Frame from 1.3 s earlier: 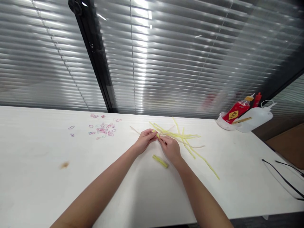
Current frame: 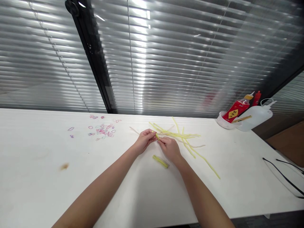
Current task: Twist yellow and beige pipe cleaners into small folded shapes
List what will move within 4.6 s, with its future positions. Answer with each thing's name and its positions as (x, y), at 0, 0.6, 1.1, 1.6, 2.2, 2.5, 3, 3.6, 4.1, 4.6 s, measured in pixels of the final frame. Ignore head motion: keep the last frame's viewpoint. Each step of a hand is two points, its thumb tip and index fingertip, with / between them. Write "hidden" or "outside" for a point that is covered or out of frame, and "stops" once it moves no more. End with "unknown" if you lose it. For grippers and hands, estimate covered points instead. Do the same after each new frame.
folded yellow pipe cleaner: (157, 136) (157, 138) (171, 131) (178, 130) (166, 135) (162, 138) (158, 139) (160, 139) stops
folded yellow pipe cleaner: (161, 161) (161, 161) (161, 161) (163, 147) (156, 138) (156, 138) (156, 139) (157, 139) (158, 140) (157, 143)
left hand: (155, 133)/(155, 135) (158, 136)/(156, 137) (163, 156)/(167, 142) (166, 148)/(166, 148) (156, 134)/(159, 132) (154, 132)/(159, 132) (159, 141)/(161, 132) (161, 141)/(163, 134) (162, 138)/(164, 142) (160, 139)/(162, 146)
right hand: (160, 141)/(156, 142) (157, 141)/(155, 139) (168, 132)/(169, 132) (176, 129)/(177, 132) (165, 134)/(164, 132) (162, 136)/(160, 136) (162, 136)/(162, 133) (163, 136)/(162, 136) (164, 135)/(164, 135) (163, 138)/(159, 136)

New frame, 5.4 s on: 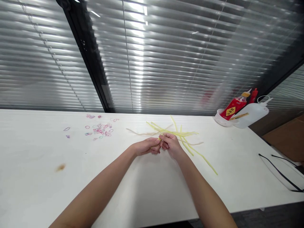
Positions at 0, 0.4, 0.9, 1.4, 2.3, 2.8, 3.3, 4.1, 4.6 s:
folded yellow pipe cleaner: (161, 140) (161, 140) hidden hidden (158, 140) (159, 134) (159, 131) (146, 126) hidden
folded yellow pipe cleaner: hidden hidden hidden hidden (156, 141) (158, 134) (158, 129) (144, 123) hidden
left hand: (160, 140)/(158, 148) (160, 146)/(157, 150) (162, 141)/(162, 149) (162, 143)/(163, 149) (157, 136)/(158, 141) (158, 138)/(157, 133) (155, 134)/(155, 131) (142, 129)/(140, 124) unknown
right hand: (160, 135)/(163, 141) (159, 141)/(158, 139) (159, 138)/(162, 141) (159, 137)/(160, 136) (161, 134)/(164, 139) (164, 131)/(167, 137) (167, 129)/(167, 129) (166, 129)/(163, 130) (163, 131)/(161, 133)

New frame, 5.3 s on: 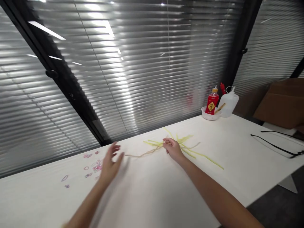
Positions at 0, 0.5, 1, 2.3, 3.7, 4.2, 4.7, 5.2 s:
yellow pipe cleaner: hidden hidden hidden (174, 131) (156, 147) (156, 148) (156, 148) (162, 148)
pile of yellow and beige pipe cleaners: (181, 144) (168, 145) (169, 144) (169, 144) (175, 144) stops
left hand: (123, 153)/(117, 143) (160, 155)/(161, 150) (160, 156)/(162, 151) (163, 158)/(164, 150) unknown
right hand: (165, 143)/(164, 141) (172, 144)/(169, 140) (172, 140)/(170, 138) (175, 140)/(175, 132) (160, 147)/(161, 146) (161, 146)/(161, 147) (162, 145)/(162, 147) (165, 142)/(165, 146)

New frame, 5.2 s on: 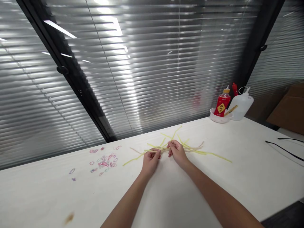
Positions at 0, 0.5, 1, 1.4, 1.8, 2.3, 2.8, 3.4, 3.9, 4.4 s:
yellow pipe cleaner: (165, 148) (163, 150) (157, 145) (155, 146) (154, 146) (155, 147) (155, 148) (160, 149) (163, 150) (165, 150)
left hand: (161, 150)/(161, 155) (164, 153)/(164, 155) (161, 151)/(161, 154) (159, 149)/(160, 148) (157, 149)/(158, 149) (158, 150)/(159, 149) (154, 147)/(156, 148) (158, 149)/(161, 154) (163, 153)/(167, 155) (163, 154)/(162, 153)
right hand: (168, 142)/(169, 146) (165, 148)/(166, 151) (165, 152)/(165, 156) (164, 155)/(165, 159) (162, 155)/(165, 159) (162, 156)/(166, 160) (162, 155)/(164, 159) (167, 144)/(165, 143) (163, 148)/(163, 145) (164, 148)/(164, 144)

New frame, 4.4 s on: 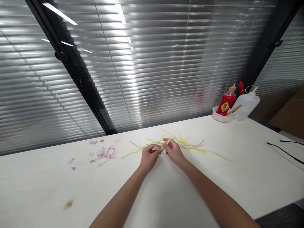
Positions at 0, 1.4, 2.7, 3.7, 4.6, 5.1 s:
left hand: (162, 149)/(161, 148) (156, 146)/(157, 146) (155, 145)/(157, 145) stops
right hand: (164, 143)/(164, 140) (167, 143)/(168, 137) (166, 146)/(164, 141) (165, 148)/(160, 147) (165, 143)/(163, 143) (163, 148)/(161, 146)

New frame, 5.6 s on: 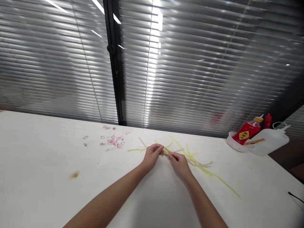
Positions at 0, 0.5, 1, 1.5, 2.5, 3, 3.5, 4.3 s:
yellow pipe cleaner: (166, 151) (166, 151) (161, 162) stops
yellow pipe cleaner: (144, 149) (144, 149) (144, 149) (144, 149) (164, 149) (167, 143) (170, 138) (173, 138)
left hand: (164, 147)/(164, 149) (164, 147)/(163, 148) (161, 149)/(162, 148) (160, 150)/(159, 143) (163, 148)/(161, 146) (159, 147)/(155, 142) (154, 144)/(150, 136) (160, 144)/(160, 143)
right hand: (169, 155)/(166, 156) (170, 154)/(168, 158) (173, 149)/(170, 151) (172, 154)/(169, 151) (171, 153)/(170, 147) (183, 148)/(181, 144) (188, 147)/(187, 144) (185, 149)/(185, 144)

